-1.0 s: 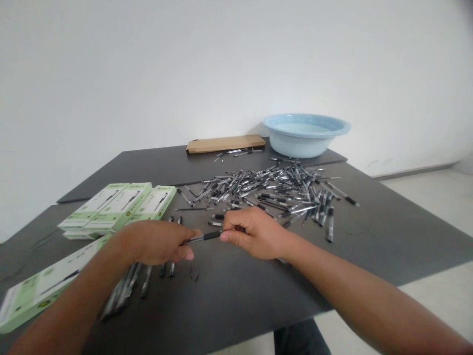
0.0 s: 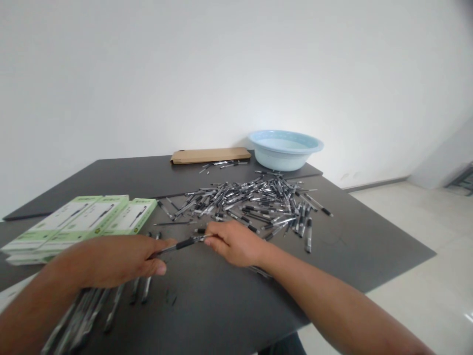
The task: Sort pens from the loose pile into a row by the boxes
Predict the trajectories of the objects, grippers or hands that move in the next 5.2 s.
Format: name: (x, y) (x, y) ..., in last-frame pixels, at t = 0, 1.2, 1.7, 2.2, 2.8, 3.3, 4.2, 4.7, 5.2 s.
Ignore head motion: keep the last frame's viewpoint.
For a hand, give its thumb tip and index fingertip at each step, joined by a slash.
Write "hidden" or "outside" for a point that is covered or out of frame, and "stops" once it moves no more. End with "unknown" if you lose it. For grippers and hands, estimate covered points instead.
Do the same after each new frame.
clear pen with black grip: (176, 247) (181, 240) (178, 235) (180, 238) (181, 234) (174, 232) (179, 235) (180, 236) (183, 238)
clear pen cap: hidden hidden hidden hidden (214, 205) (211, 217) (195, 228) (195, 232) (199, 233)
left hand: (159, 262)/(173, 244) (161, 260)/(172, 240) (156, 252)/(165, 236) (158, 257)/(168, 242) (164, 259)/(169, 252) (160, 256)/(155, 263) (160, 263)/(158, 268) (163, 265)/(159, 270) (165, 266)/(161, 269)
right hand: (207, 245)/(211, 248) (220, 176)/(220, 179) (202, 176)/(205, 172) unknown

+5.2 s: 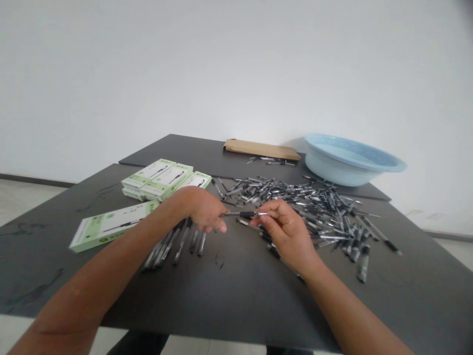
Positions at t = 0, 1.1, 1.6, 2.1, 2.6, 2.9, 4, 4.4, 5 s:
clear pen with black grip: (240, 214) (241, 216) (242, 218) (244, 219) (237, 213) (236, 213) (235, 210) stops
clear pen cap: (262, 214) (263, 215) (265, 218) (266, 220) (284, 202) hidden hidden hidden hidden
left hand: (226, 231)/(219, 233) (225, 232)/(218, 236) (225, 233)/(219, 236) (226, 236)/(222, 237) (224, 231)/(214, 234) (225, 229)/(219, 224) (221, 223)/(226, 207) unknown
right hand: (262, 216)/(260, 213) (262, 221)/(260, 215) (263, 222)/(262, 218) (264, 222)/(264, 225) (288, 204)/(286, 195) (292, 199)/(291, 202) (299, 203)/(300, 207) (307, 201)/(309, 209) (323, 203)/(318, 208)

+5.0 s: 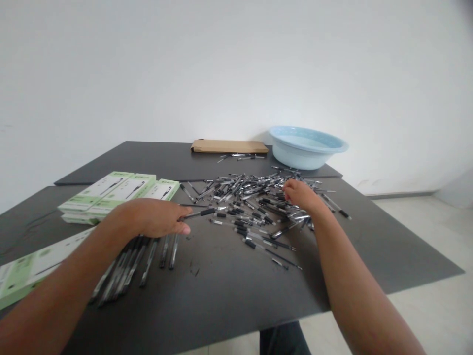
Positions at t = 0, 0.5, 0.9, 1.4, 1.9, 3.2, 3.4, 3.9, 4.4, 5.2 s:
clear pen with black grip: (200, 214) (198, 212) (200, 216) (199, 216) hidden (202, 216) (203, 215) (206, 219) (208, 222) (206, 226)
clear pen cap with black clip: hidden hidden hidden hidden hidden (237, 204) (241, 200) (237, 212) (230, 217) (230, 221)
right hand: (287, 190)/(285, 196) (298, 210)/(292, 209) (296, 203)/(293, 203) (291, 191)/(291, 193) (288, 193)/(290, 195) (240, 209)/(235, 207) (242, 205)/(239, 203) (238, 215)/(233, 213) (228, 222)/(222, 220) (228, 226)/(222, 223)

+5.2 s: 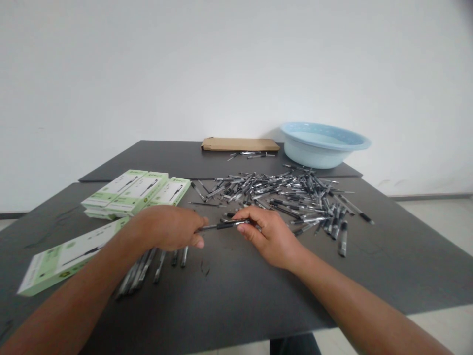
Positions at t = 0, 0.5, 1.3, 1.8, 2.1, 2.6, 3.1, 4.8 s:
clear pen with black grip: (217, 226) (217, 231) (219, 226) (219, 227) (218, 228) (219, 229) (220, 228) (235, 225)
clear pen cap with black clip: (242, 222) (243, 226) (245, 221) (243, 220) (243, 220) (244, 223) (246, 222) (256, 221)
right hand: (240, 227)/(234, 223) (241, 231)/(235, 227) (238, 230)/(235, 212) (239, 225)/(241, 225) (239, 224)/(242, 228) (239, 230)/(241, 222) (240, 228)/(241, 225) (232, 236)/(224, 225)

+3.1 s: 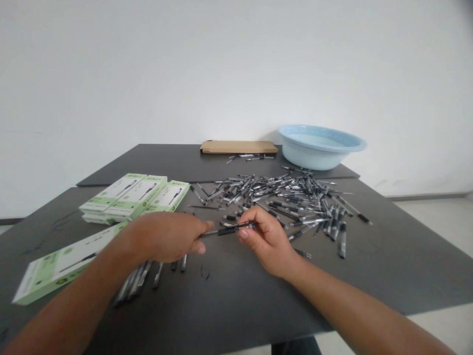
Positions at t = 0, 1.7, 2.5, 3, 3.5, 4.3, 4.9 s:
clear pen with black grip: (220, 232) (235, 229) (269, 202) (275, 209) (274, 210) (268, 210) (270, 208)
clear pen cap with black clip: (245, 225) (256, 224) (272, 188) (280, 197) (279, 197) (270, 195) (273, 192)
right hand: (240, 231)/(241, 229) (232, 240)/(224, 228) (280, 189)/(258, 204) (283, 181)/(270, 214) (282, 182)/(264, 206) (277, 183)/(259, 198) (277, 186)/(263, 190)

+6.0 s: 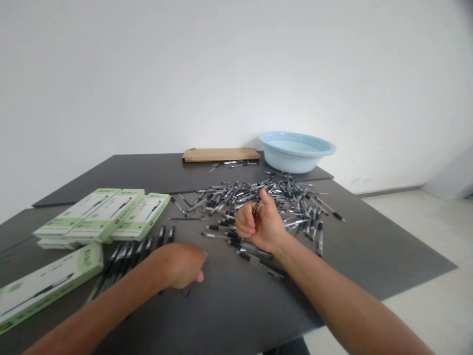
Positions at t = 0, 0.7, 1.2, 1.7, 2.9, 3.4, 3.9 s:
clear pen with black grip: (253, 213) (252, 217) (252, 215) (238, 230) (156, 284) stops
clear pen cap with black clip: (257, 204) (258, 206) (256, 207) (237, 208) hidden hidden hidden
left hand: (192, 284)/(202, 269) (196, 283)/(202, 263) (195, 282)/(201, 266) (185, 262)/(189, 250) unknown
right hand: (261, 188)/(256, 223) (260, 190)/(248, 212) (262, 188)/(245, 207) (235, 207)/(236, 212) (183, 247)/(181, 244) (223, 228)/(223, 226) (222, 221)/(222, 220)

